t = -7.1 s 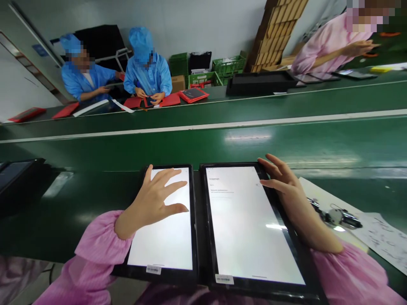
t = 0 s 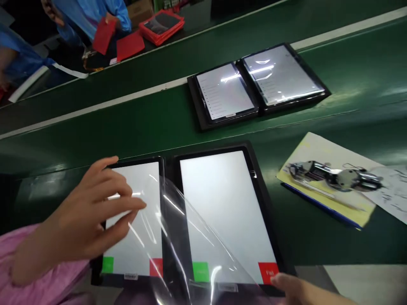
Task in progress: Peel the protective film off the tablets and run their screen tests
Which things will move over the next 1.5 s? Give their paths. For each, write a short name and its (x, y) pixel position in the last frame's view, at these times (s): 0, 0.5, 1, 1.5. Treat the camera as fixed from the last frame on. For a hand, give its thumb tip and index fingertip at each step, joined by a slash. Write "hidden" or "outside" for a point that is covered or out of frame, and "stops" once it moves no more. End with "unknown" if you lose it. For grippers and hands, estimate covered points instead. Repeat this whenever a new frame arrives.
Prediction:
black tray with two tablets: (181, 220) (184, 236) (179, 210) (180, 220)
clear protective film: (200, 241) (212, 198) (219, 160) (218, 163)
left hand: (132, 209)/(144, 212) (157, 161)/(166, 142) (99, 209)/(114, 205) (137, 169)/(141, 156)

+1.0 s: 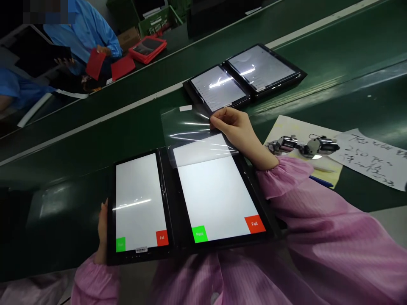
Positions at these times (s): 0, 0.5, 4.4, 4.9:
black tray with two tablets: (181, 199) (180, 200) hidden (158, 194)
clear protective film: (198, 136) (199, 138) (185, 183) (185, 183)
clear protective film: (139, 203) (139, 203) (118, 221) (141, 141)
left hand: (110, 202)/(122, 201) (139, 162)/(141, 152) (62, 224)/(65, 220) (110, 164)/(121, 156)

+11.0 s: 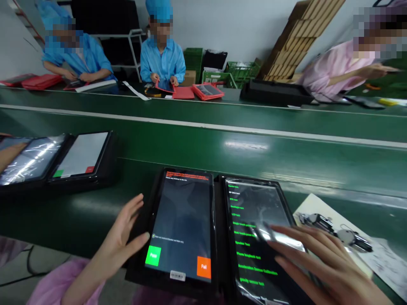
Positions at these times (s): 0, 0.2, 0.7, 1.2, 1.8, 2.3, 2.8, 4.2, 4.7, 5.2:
black tray with two tablets: (219, 233) (218, 232) (216, 227) (212, 229) (212, 227) (209, 233) (202, 233) hidden (216, 144) (216, 144)
clear protective film: (261, 237) (261, 237) (261, 237) (261, 237) (261, 237) (261, 237) (261, 237) hidden (236, 146) (236, 146)
clear protective film: (181, 225) (181, 225) (181, 225) (181, 225) (181, 225) (181, 225) (181, 225) hidden (198, 140) (198, 140)
left hand: (146, 225)/(141, 195) (164, 184)/(167, 170) (165, 184)/(171, 179) (170, 183)/(175, 178) (161, 179)/(162, 177) (176, 166)/(170, 155) (183, 179)/(175, 157) unknown
right hand: (277, 248)/(260, 232) (246, 198)/(238, 185) (247, 196)/(237, 190) (242, 191)/(233, 189) (271, 190)/(264, 175) (288, 183)/(277, 172) (282, 201)/(283, 173) unknown

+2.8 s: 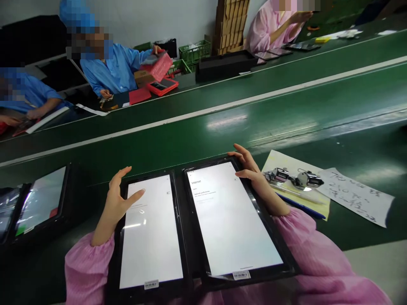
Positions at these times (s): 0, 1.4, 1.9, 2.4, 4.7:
black tray with two tablets: (189, 227) hidden (252, 124) stops
clear protective film: (232, 220) hidden (268, 119) stops
clear protective film: (150, 231) hidden (162, 140) stops
clear protective film: hidden (221, 206) (221, 206) (221, 206) (207, 172)

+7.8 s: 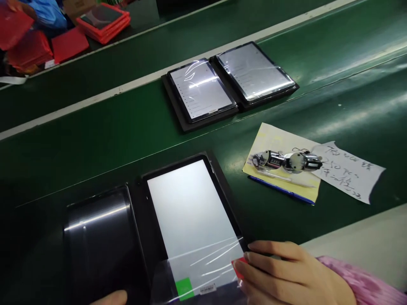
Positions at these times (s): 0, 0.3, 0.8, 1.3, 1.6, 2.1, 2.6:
clear protective film: (200, 280) (203, 293) outside (202, 261) (197, 234) (186, 243) (186, 243)
right hand: (255, 295)/(239, 286) (261, 304)/(242, 297) outside unknown

